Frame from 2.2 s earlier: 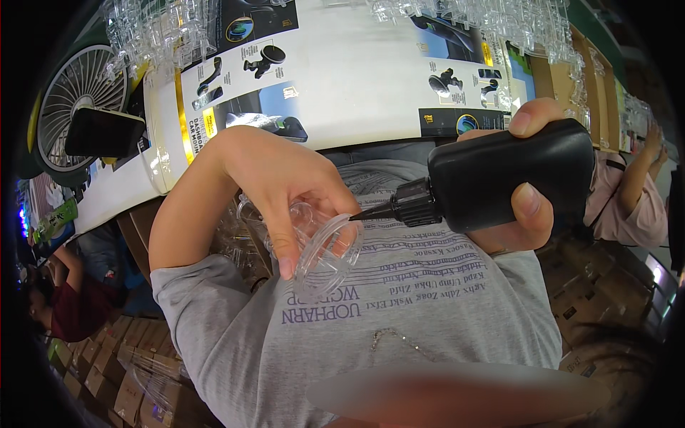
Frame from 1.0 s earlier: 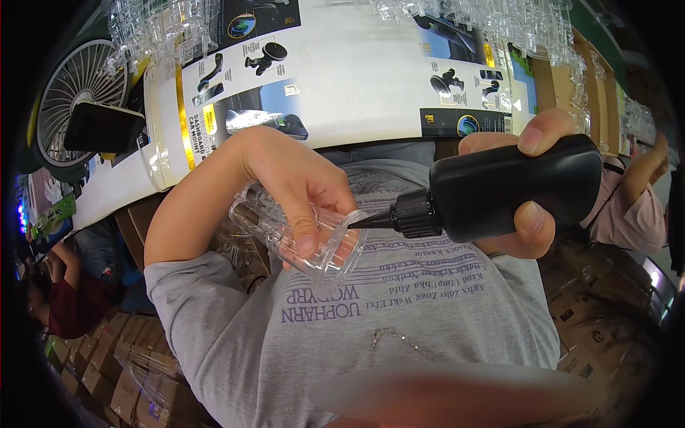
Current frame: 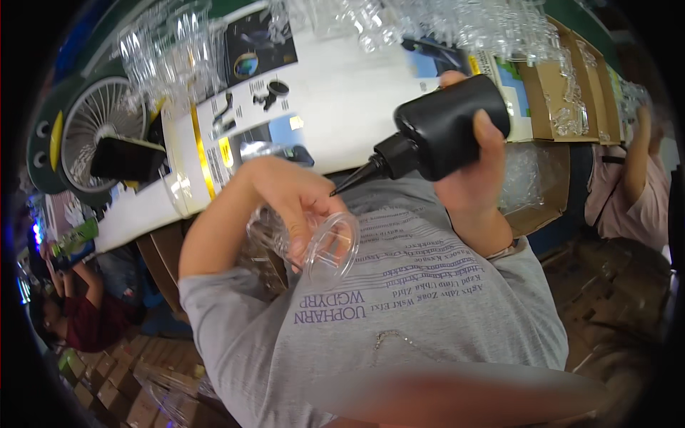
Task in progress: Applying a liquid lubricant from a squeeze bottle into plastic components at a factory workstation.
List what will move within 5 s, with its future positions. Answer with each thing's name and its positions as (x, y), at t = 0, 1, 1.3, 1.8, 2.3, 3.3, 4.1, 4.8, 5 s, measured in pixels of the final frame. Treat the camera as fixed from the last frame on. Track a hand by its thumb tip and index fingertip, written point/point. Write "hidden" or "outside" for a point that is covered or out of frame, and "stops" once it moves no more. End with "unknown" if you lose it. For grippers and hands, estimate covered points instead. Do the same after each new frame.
black squeeze bottle: (444, 128) (534, 102) (519, 102) (531, 106) stops
clear plastic figurine legs: (310, 241) (241, 227) (247, 230) (356, 155) (412, 142) (395, 133) (351, 183) (360, 186) (366, 191)
clear plastic figurine body: hidden outside outside outside outside hidden (161, 54) (180, 124) (184, 226)
left hand: (299, 262)/(337, 260) (230, 194)/(287, 198) (217, 223)/(279, 217) (390, 204)/(375, 124) outside unknown
right hand: (482, 118)/(437, 77) (515, 103)/(532, 103) (498, 102)/(523, 102) (389, 211)/(393, 141) (394, 147)/(408, 110) (385, 187)/(379, 149) (387, 249)/(365, 222) (376, 243)/(355, 181) (363, 230)/(352, 163)

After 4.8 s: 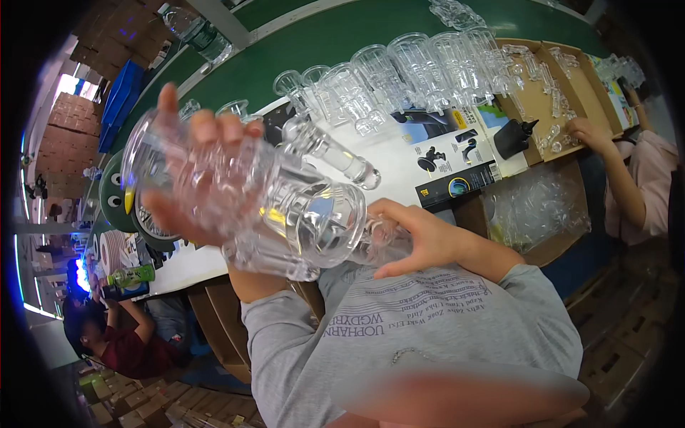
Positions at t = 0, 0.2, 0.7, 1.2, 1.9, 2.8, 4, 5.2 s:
black squeeze bottle: (513, 138) (513, 138) (513, 138) (513, 138) (513, 138) (513, 138) (495, 149) (459, 229)
clear plastic figurine legs: (369, 235) (376, 240) (371, 246) (388, 188) (326, 27) (331, 29) (331, 29) hidden
clear plastic figurine body: (244, 195) (246, 250) (264, 260) (209, 236) (264, 51) (283, 47) (283, 47) hidden
clear plastic figurine legs: hidden hidden hidden hidden hidden hidden (334, 207) (334, 226)
left hand: (129, 211)/(171, 86) (188, 316)/(144, 169) (206, 340)/(176, 193) (96, 325)/(64, 155) (339, 38)/(342, 15) (416, 51)/(401, 26) (313, 185)/(330, 166) (351, 246)/(333, 197)
right hand: (382, 276)/(364, 232) (375, 269)/(361, 219) (371, 271)/(359, 225) (381, 219)/(382, 152) (420, 187)/(418, 183) (422, 184)/(421, 181) (505, 155)/(489, 164) (474, 276)/(485, 196)

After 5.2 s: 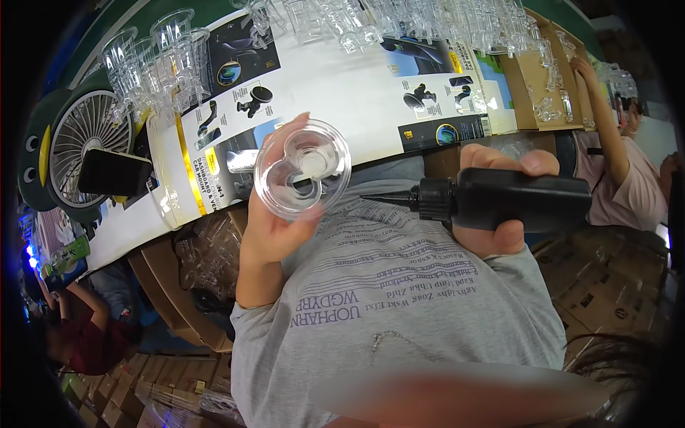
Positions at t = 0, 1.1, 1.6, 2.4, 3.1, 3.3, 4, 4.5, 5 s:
black squeeze bottle: (512, 200) (497, 131) (485, 164) (486, 165) (492, 160) (493, 159) (497, 159) (499, 162) (491, 149)
clear plastic figurine legs: (302, 169) (287, 153) (293, 172) (294, 179) (298, 185) (299, 187) (304, 196) stops
left hand: (325, 198)/(302, 128) (326, 163)/(285, 124) (321, 164)/(289, 128) (329, 166)/(291, 127) (332, 172)/(294, 135) (335, 174)/(299, 137) (338, 187)/(310, 151) (337, 201)/(315, 160) (334, 193)/(303, 155)
right hand: (516, 260)/(531, 162) (550, 173)/(522, 94) (511, 192)/(471, 115) (516, 181)/(474, 108) (525, 179)/(480, 105) (529, 181)/(479, 106) (531, 177)/(486, 105) (536, 177)/(494, 112) (509, 178)/(480, 95)

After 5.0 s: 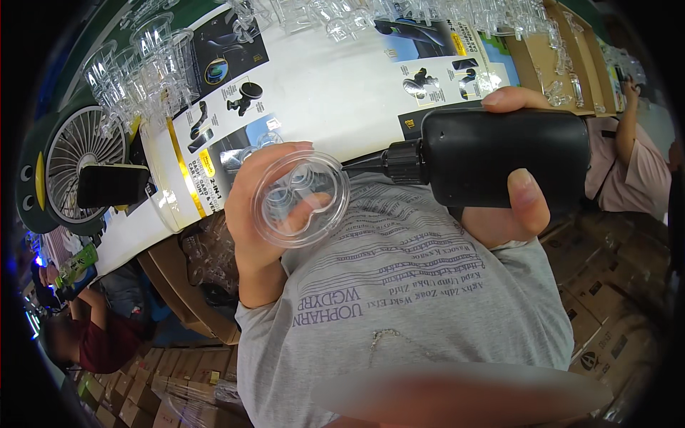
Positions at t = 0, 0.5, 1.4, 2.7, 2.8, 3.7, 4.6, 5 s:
clear plastic figurine legs: (300, 196) (304, 195) (309, 199) (319, 213) (319, 213) (312, 215) (329, 229) (337, 232)
left hand: (329, 194)/(293, 156) (331, 204)/(301, 159) (326, 217)/(298, 167) (312, 231)/(298, 170) (311, 231)/(297, 169) (301, 229)/(297, 166) (316, 243)/(331, 189) (327, 242)/(342, 194)
right hand: (518, 189)/(487, 87) (518, 156)/(499, 91) (525, 149)/(495, 94) (520, 152)/(494, 92) (522, 151)/(492, 93) (523, 165)/(488, 98) (515, 165)/(479, 95) (518, 183)/(477, 106)

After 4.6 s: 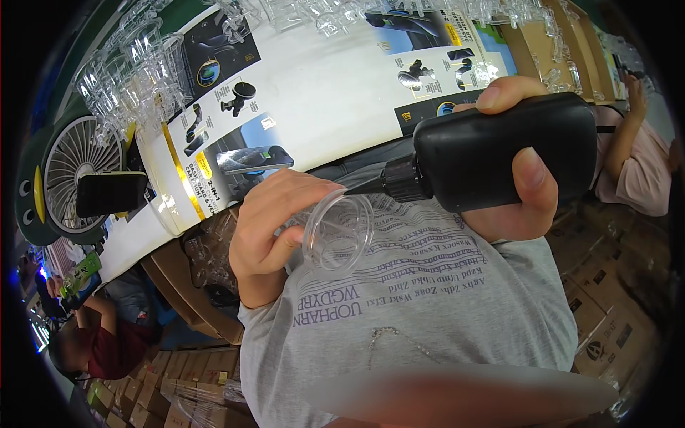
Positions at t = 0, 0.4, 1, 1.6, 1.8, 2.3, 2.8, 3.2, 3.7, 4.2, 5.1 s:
black squeeze bottle: (496, 153) (498, 164) (493, 175) (492, 175) (507, 151) (459, 85) (529, 97) (516, 65) (522, 65) stops
clear plastic figurine legs: (326, 228) (335, 231) (340, 226) (339, 227) (337, 224) (234, 185) (226, 182) (234, 177) (333, 139) (372, 101) (377, 100)
left hand: (314, 243)/(328, 187) (326, 242)/(340, 192) (336, 232)/(348, 187) (334, 234)/(348, 189) (335, 241)/(346, 189) (217, 190)/(219, 143) (208, 184)/(215, 137) (227, 176)/(224, 137) (325, 162)/(293, 100) outside unknown
right hand: (515, 158)/(474, 86) (518, 177)/(473, 97) (551, 181)/(509, 105) (540, 170)/(502, 104) (528, 159)/(477, 85) (474, 99)/(437, 68) (517, 105)/(514, 84) (496, 73)/(516, 73) (422, 149)/(442, 104) (385, 125)/(392, 92) (382, 130)/(388, 99)

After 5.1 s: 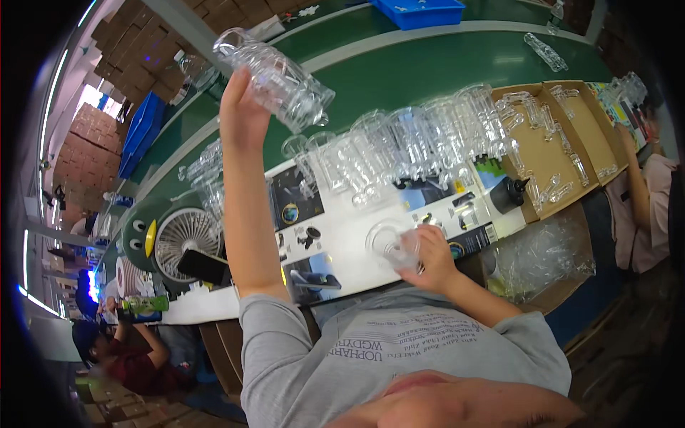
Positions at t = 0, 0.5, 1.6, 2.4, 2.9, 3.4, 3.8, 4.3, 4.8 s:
clear plastic figurine legs: (396, 246) (353, 314) (346, 335) (345, 326) (351, 317) (274, 120) (376, 50) (378, 74) (390, 73)
clear plastic figurine body: (273, 83) (258, 277) (252, 313) (261, 350) (263, 340) (197, 89) (340, 82) (347, 94) (342, 90)
left hand: (241, 73)/(257, 58) (200, 258)/(209, 212) (202, 333)/(208, 281) (239, 400)/(206, 342) (235, 392)/(205, 325) (172, 68)/(167, 52) (381, 65)/(374, 37) (382, 68)/(367, 46) (431, 114)/(413, 109)
right hand: (401, 266)/(403, 245) (383, 333)/(359, 330) (365, 352)/(355, 344) (362, 329)/(339, 307) (364, 326)/(344, 303) (419, 249)/(418, 236) (420, 247)/(419, 242) (415, 249)/(416, 243) (418, 243)/(418, 239)

